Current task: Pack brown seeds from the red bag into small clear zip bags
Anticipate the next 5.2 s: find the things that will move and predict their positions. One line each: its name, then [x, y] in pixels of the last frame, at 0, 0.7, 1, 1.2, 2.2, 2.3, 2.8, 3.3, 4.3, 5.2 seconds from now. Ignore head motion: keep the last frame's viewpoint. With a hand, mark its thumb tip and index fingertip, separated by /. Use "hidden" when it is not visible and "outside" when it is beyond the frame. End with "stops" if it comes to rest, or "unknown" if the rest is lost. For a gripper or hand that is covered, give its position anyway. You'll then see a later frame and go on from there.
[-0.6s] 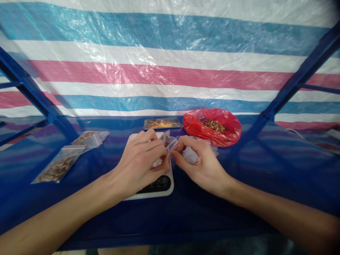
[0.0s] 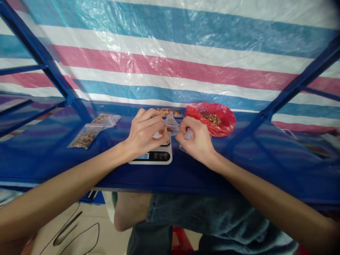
small clear zip bag with seeds: [172, 124] [171, 117] [206, 101] [221, 103] [212, 106] [213, 107] [216, 107] [219, 102] [185, 145] hidden
small clear zip bag with seeds: [104, 120] [104, 120] [104, 120] [104, 120] [104, 120] [104, 120] [104, 120] [104, 120] [105, 122] [98, 110]
left hand: [165, 129]/[161, 136] [164, 114]/[159, 127] [157, 112]/[158, 124] [145, 106]/[148, 109] [143, 103]/[143, 98] [142, 103]/[142, 93] [140, 104]/[139, 88] [141, 107]/[143, 90] [109, 127]/[111, 120] [113, 109]/[111, 98]
right hand: [181, 133]/[185, 135] [184, 115]/[180, 120] [215, 91]/[212, 100] [235, 91]/[232, 103] [221, 96]/[225, 102] [219, 96]/[225, 102] [216, 99]/[217, 102] [215, 97]/[219, 106] [187, 146]/[182, 135] [189, 118]/[186, 125]

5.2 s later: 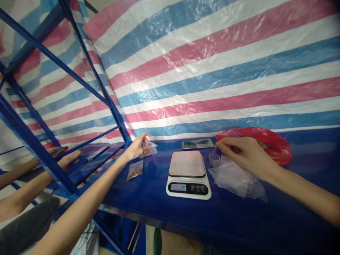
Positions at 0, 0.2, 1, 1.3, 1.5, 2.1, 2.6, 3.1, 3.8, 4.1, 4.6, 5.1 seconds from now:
small clear zip bag with seeds: [145, 147] [175, 140] [196, 118] [195, 120] [198, 119] [195, 124] [190, 130] [189, 130] [186, 131] stops
left hand: [154, 145]/[153, 137] [175, 136]/[174, 117] [199, 109]/[195, 121] [200, 113]/[195, 124] [199, 109]/[198, 121] [197, 122]/[198, 127] [195, 128]/[193, 132] [192, 125]/[188, 131] [191, 127]/[188, 132] [190, 126]/[185, 132] [190, 125]/[185, 130] [190, 125]/[189, 130]
right hand: [216, 145]/[218, 152] [192, 137]/[190, 130] [194, 113]/[196, 114] [192, 115]/[193, 116] [190, 112]/[193, 116] [187, 116]/[196, 120] [184, 122]/[191, 129] [187, 123]/[190, 128] [186, 125]/[186, 130] [188, 128]/[186, 129] [188, 127]/[187, 127] [188, 125]/[188, 126]

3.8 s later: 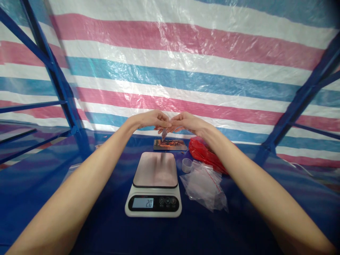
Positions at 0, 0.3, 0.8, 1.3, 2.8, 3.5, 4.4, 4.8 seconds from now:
small clear zip bag with seeds: [165, 131] [164, 131] [164, 130] [164, 130] [169, 125] [169, 123] [169, 131] [171, 131]
left hand: [172, 127]/[167, 133] [170, 126]/[163, 132] [171, 124]/[164, 130] [171, 125]/[167, 130] [172, 117]/[168, 123] [174, 116]/[170, 124] [170, 125]/[166, 131] [168, 127]/[166, 133]
right hand: [166, 124]/[165, 129] [167, 128]/[164, 128] [168, 127]/[166, 126] [167, 123]/[167, 125] [169, 119]/[169, 123] [165, 117]/[168, 123] [171, 124]/[169, 128] [170, 124]/[171, 127]

